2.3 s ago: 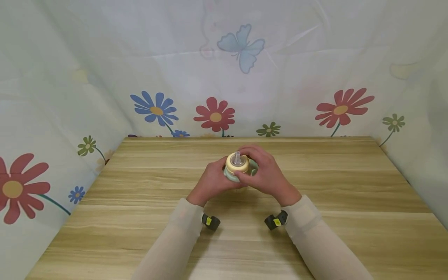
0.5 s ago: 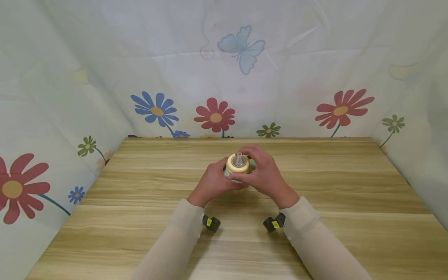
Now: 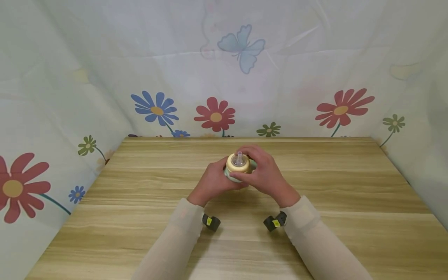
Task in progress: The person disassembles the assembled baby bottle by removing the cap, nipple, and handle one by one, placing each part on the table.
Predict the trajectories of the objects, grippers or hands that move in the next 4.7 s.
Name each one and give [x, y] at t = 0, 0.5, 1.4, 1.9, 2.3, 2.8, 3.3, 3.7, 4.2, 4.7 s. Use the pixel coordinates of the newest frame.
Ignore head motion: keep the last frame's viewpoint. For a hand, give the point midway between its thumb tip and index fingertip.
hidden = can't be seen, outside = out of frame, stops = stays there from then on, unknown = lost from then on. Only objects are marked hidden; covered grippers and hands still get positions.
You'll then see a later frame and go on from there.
left hand: [240, 171] [240, 171] [241, 172] [241, 174] [241, 177] [240, 179] [241, 180] [240, 179] [239, 171] [239, 169]

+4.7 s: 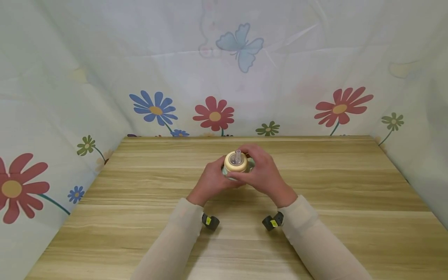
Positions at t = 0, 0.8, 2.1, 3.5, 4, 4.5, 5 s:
clear nipple with yellow collar: [236, 161] [237, 162] [242, 158] [255, 149] [261, 146] [265, 146] [270, 147]
right hand: [228, 164] [228, 164] [233, 161] [248, 151] [253, 148] [257, 146] [261, 147]

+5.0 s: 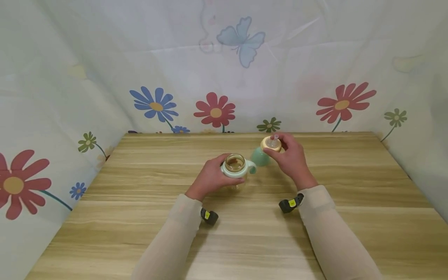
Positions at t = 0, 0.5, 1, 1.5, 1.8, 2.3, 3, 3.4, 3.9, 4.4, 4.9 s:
clear nipple with yellow collar: [272, 144] [274, 145] [277, 147] [280, 148] [280, 150] [282, 153] [282, 157] stops
right hand: [263, 144] [265, 145] [269, 147] [271, 148] [273, 149] [275, 152] [275, 155] [275, 156] [275, 155] [274, 149] [272, 143]

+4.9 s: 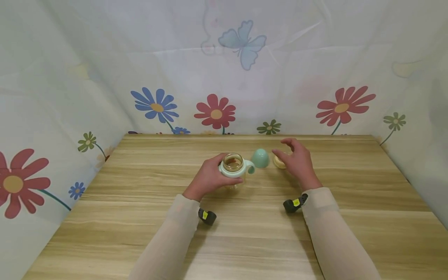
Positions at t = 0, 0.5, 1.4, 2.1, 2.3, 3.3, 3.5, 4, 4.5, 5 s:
right hand: [272, 145] [267, 144] [256, 146] [247, 153] [244, 156] [240, 163] stops

